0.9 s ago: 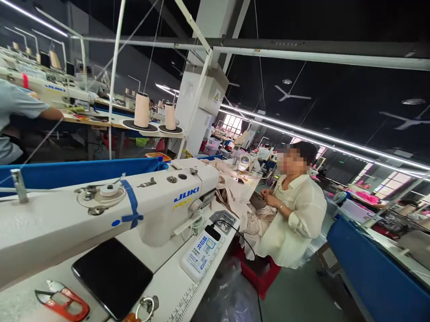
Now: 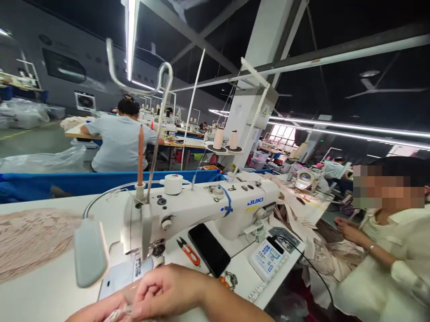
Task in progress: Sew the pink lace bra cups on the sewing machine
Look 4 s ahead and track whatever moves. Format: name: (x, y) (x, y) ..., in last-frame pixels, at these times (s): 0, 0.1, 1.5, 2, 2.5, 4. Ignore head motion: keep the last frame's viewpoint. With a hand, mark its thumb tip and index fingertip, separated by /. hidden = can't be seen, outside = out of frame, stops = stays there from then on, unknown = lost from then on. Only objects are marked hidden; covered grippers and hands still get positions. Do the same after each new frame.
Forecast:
pink lace bra cup: (124, 315) outside outside outside outside outside
right hand: outside/(135, 317) outside/(136, 319) outside outside outside (152, 294)/(138, 289)

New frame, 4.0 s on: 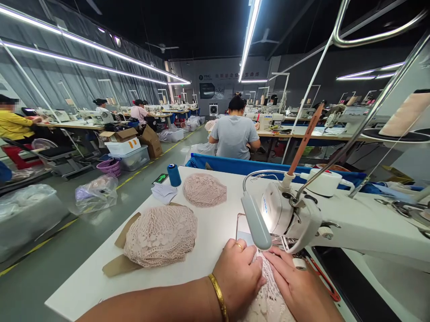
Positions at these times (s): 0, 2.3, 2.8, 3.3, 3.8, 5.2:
pink lace bra cup: (266, 293) (264, 251) (263, 262) (266, 266) (265, 265) (263, 257)
left hand: (264, 280)/(258, 267) (263, 255)/(267, 274) (264, 284)/(253, 275) (272, 289)/(253, 278) (274, 293)/(254, 285) (264, 277)/(257, 274)
right hand: (274, 264)/(260, 250) (271, 254)/(268, 260) (280, 264)/(271, 266) (280, 265)/(271, 268) (280, 273)/(274, 281) (273, 268)/(269, 273)

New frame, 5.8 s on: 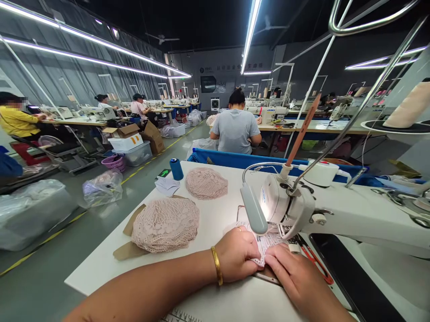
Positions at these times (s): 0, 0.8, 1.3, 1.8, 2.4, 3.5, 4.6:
pink lace bra cup: (261, 243) (258, 242) (258, 241) (253, 235) (248, 225) (262, 271) (261, 259)
left hand: (261, 269)/(254, 268) (256, 261)/(251, 261) (253, 261)/(249, 263) (252, 249)/(248, 252) (255, 250)/(251, 238) (255, 273)/(251, 266) (257, 269)/(251, 264)
right hand: (268, 258)/(268, 270) (272, 266)/(261, 256) (276, 263)/(262, 257) (271, 257)/(259, 246) (269, 254)/(261, 239) (282, 270)/(267, 272) (282, 266)/(267, 268)

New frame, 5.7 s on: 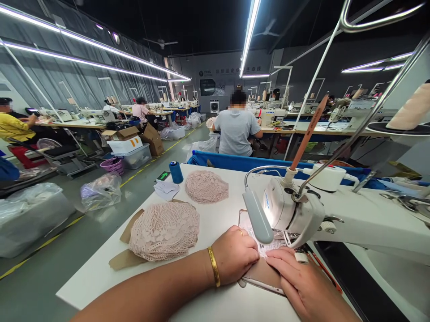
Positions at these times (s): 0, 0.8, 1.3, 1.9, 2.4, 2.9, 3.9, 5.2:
pink lace bra cup: (259, 243) (248, 230) (234, 238) (232, 277) (242, 268) (247, 272) (246, 271) (245, 253)
left hand: (256, 260)/(253, 261) (252, 253)/(243, 240) (241, 250)/(239, 242) (245, 263)/(240, 260) (256, 267)/(252, 250) (263, 264)/(258, 267) (257, 261)/(253, 260) (261, 260)/(254, 259)
right hand: (284, 272)/(264, 261) (282, 266)/(264, 248) (251, 282)/(238, 269) (257, 289)/(249, 291) (263, 272)/(266, 286) (266, 260)/(263, 259) (267, 258)/(273, 274) (274, 258)/(262, 244)

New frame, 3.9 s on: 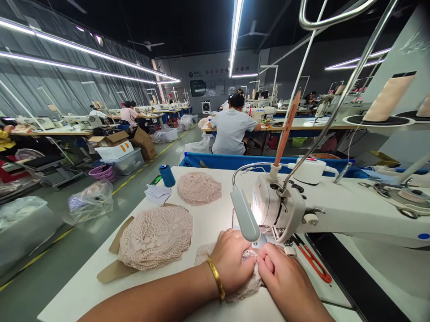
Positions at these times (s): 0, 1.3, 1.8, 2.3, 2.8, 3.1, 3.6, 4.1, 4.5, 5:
pink lace bra cup: (241, 271) (239, 253) (238, 251) (236, 246) (238, 246) (237, 245) (237, 244) (234, 237) (235, 235) (235, 232)
left hand: (251, 260)/(247, 259) (255, 259)/(248, 258) (254, 259)/(248, 259) (243, 277)/(246, 272) (251, 257)/(249, 258) (257, 256)/(251, 258) (251, 276)/(248, 282) (250, 265)/(248, 268) (248, 267)/(248, 272) (248, 263)/(246, 266)
right hand: (260, 256)/(267, 271) (268, 255)/(256, 243) (267, 255)/(257, 242) (264, 261)/(260, 268) (261, 249)/(259, 254) (261, 250)/(259, 257) (271, 271)/(259, 267) (274, 265)/(255, 256) (277, 271)/(259, 262) (274, 266)/(257, 257)

